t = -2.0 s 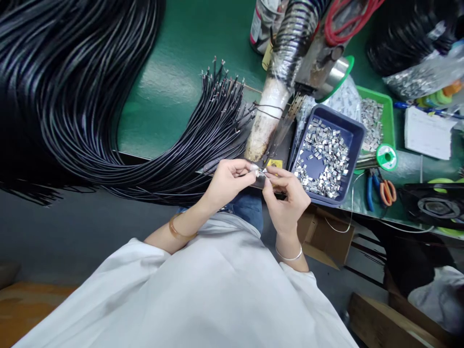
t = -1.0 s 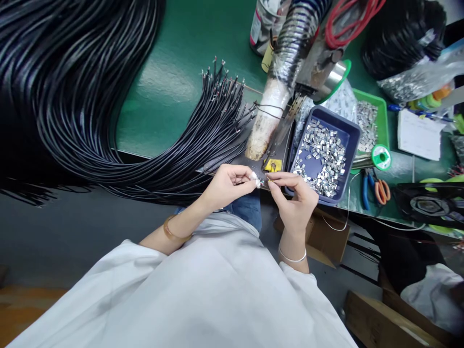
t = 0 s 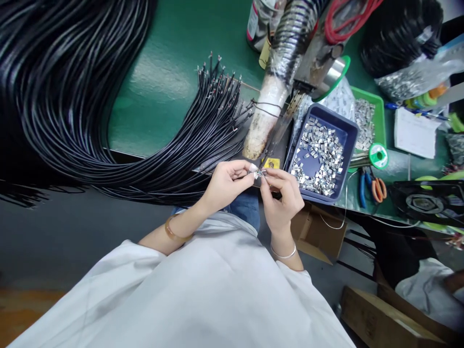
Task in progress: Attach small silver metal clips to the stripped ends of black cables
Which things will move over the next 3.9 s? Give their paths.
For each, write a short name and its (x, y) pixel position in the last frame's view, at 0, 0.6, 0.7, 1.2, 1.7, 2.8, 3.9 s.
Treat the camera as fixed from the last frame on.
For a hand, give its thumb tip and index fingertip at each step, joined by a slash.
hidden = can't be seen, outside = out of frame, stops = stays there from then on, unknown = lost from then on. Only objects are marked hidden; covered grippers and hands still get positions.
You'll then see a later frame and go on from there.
black cable: (241, 175) (241, 175) (240, 174) (240, 174) (239, 183) (240, 172) (237, 203)
small silver metal clip: (260, 173) (259, 172) (259, 172) (258, 174) (260, 179) (260, 171) (254, 211)
left hand: (259, 177)/(256, 177) (258, 175)/(257, 176) (258, 176)/(256, 177) (258, 176)/(254, 177) (256, 183)/(256, 183) (257, 174)/(257, 174) (248, 202)/(249, 204)
right hand: (264, 180)/(263, 180) (263, 178)/(263, 179) (263, 178)/(263, 180) (261, 181)/(261, 182) (266, 181)/(263, 177) (265, 177)/(264, 179) (289, 183)/(295, 181)

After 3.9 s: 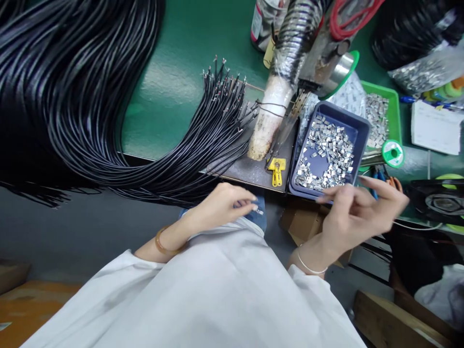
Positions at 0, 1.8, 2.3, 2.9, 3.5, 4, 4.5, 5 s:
black cable: hidden (238, 192) (250, 186) (249, 187) (246, 184) (245, 185) (248, 190) (248, 191)
left hand: (254, 203)/(255, 204) (261, 193)/(255, 192) (272, 189)/(266, 188) (272, 188)/(261, 194) (268, 184)/(260, 192) (270, 188)/(261, 186) (262, 187)/(263, 191) (267, 188)/(262, 192)

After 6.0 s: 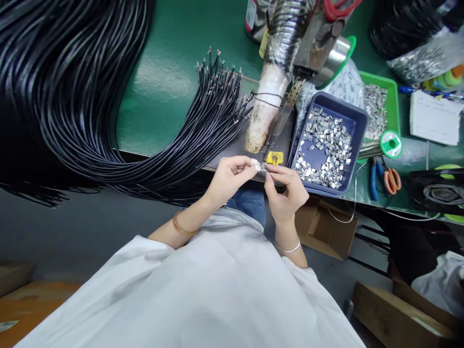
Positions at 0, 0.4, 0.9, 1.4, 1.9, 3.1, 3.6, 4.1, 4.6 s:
right hand: (268, 176)/(266, 177) (267, 171)/(267, 170) (266, 169)/(266, 169) (300, 178)/(305, 173) (266, 171)/(265, 172) (298, 178)/(306, 169) (267, 173)/(268, 174) (265, 176)/(266, 178) (266, 175)/(265, 178)

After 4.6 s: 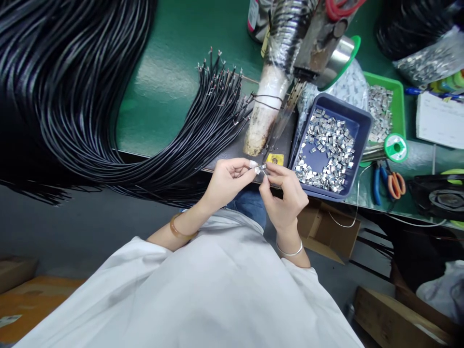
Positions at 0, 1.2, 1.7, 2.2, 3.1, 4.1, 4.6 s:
black cable: (241, 172) (236, 205) hidden hidden hidden hidden hidden
black cable: hidden hidden (216, 132) (226, 136) (245, 182) (241, 178) (241, 177)
small silver metal clip: (262, 169) (250, 205) hidden hidden hidden hidden hidden
small silver metal clip: hidden hidden hidden (317, 163) (265, 181) (259, 179) (261, 176)
left hand: (266, 174)/(260, 172) (247, 210)/(245, 214) (220, 127)/(222, 125) (228, 138)/(230, 137) (269, 186)/(261, 188) (265, 184)/(258, 181) (267, 181)/(256, 185)
right hand: (265, 179)/(264, 181) (341, 193)/(348, 181) (315, 155)/(314, 158) (315, 162)/(317, 167) (272, 183)/(269, 185) (283, 185)/(279, 181) (265, 180)/(263, 180)

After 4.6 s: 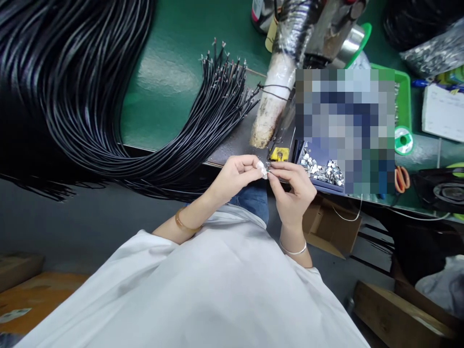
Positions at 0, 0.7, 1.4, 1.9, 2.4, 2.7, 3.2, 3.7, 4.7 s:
black cable: (248, 169) (247, 165) (249, 161) (248, 159) (249, 162) stops
left hand: (275, 173)/(263, 178) (273, 168)/(265, 170) (266, 164)/(265, 167) (269, 161)/(264, 165) (271, 165)/(264, 165) (269, 165)/(265, 167) (267, 164)/(265, 166) stops

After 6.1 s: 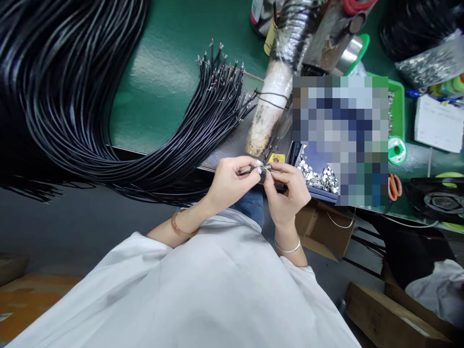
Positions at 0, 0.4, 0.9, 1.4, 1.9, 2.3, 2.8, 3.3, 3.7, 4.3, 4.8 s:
black cable: (245, 171) (244, 173) (233, 182) hidden hidden hidden hidden hidden hidden hidden hidden
black cable: hidden hidden hidden (207, 140) (247, 189) (242, 178) (245, 181) (242, 178) (240, 173) (243, 168) (243, 167)
small silver metal clip: hidden hidden hidden hidden (314, 162) (299, 177) (267, 179) (263, 180) (264, 173) (264, 168) (265, 167)
left hand: (262, 173)/(262, 175) (260, 172)/(262, 177) (247, 180)/(250, 181) (216, 138)/(222, 140) (267, 200)/(268, 198) (263, 180)/(259, 180) (266, 184)/(266, 184) (268, 185)/(262, 185) (265, 177)/(263, 176) (262, 172)/(263, 172) (261, 171)/(262, 172)
right hand: (268, 174)/(267, 175) (266, 178)/(266, 180) (334, 175)/(342, 168) (318, 155)/(319, 157) (314, 163)/(317, 167) (308, 168)/(310, 174) (271, 180)/(270, 181) (280, 183)/(275, 179) (273, 182)/(274, 183) (269, 179)/(268, 182) (267, 177)/(267, 180)

